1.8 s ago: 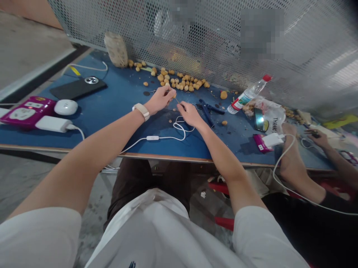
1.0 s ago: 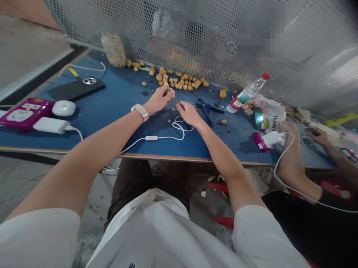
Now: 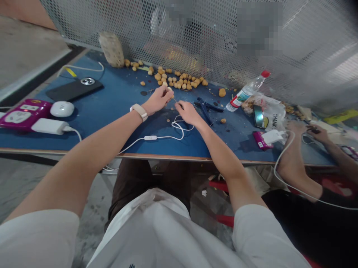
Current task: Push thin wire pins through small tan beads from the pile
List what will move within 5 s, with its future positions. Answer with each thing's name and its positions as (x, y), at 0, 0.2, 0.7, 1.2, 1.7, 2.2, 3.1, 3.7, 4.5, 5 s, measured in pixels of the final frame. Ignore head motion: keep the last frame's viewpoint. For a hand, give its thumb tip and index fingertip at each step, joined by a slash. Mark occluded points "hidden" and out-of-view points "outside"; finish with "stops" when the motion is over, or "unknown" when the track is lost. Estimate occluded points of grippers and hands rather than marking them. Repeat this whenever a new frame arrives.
small tan bead: (172, 95) (171, 95) (171, 96) (171, 96) (169, 91) (170, 92) (167, 89) (168, 91) stops
left hand: (176, 92)/(170, 95) (178, 91)/(171, 94) (178, 90)/(170, 94) (175, 90)/(169, 94) (172, 83)/(165, 91) (173, 88)/(166, 91) (168, 72)/(166, 91) (169, 70)/(170, 91) (174, 78)/(171, 89) (174, 77)/(171, 87)

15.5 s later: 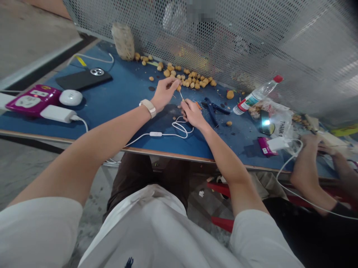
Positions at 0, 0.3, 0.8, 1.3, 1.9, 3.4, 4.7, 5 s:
left hand: (186, 75)/(179, 87) (187, 76)/(181, 87) (188, 77)/(180, 86) (187, 80)/(180, 87) (188, 84)/(181, 87) stops

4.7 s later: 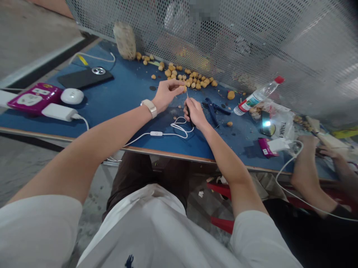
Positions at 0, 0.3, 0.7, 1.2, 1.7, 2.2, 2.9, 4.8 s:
small tan bead: (185, 89) (185, 88) (184, 88) (185, 88) (185, 89) (184, 86) (184, 87) (178, 86)
left hand: (189, 86)/(184, 85) (190, 85)/(183, 85) (190, 85)/(183, 85) (190, 86)/(182, 86) (189, 88)/(182, 86) (188, 86)/(181, 84) (191, 86)/(182, 85) (184, 67)/(180, 86)
right hand: (176, 92)/(182, 101) (177, 92)/(182, 102) (179, 90)/(183, 102) (180, 93)/(184, 104) (180, 92)/(183, 104) (181, 92)/(183, 105) (180, 91)/(182, 104) (184, 96)/(179, 100)

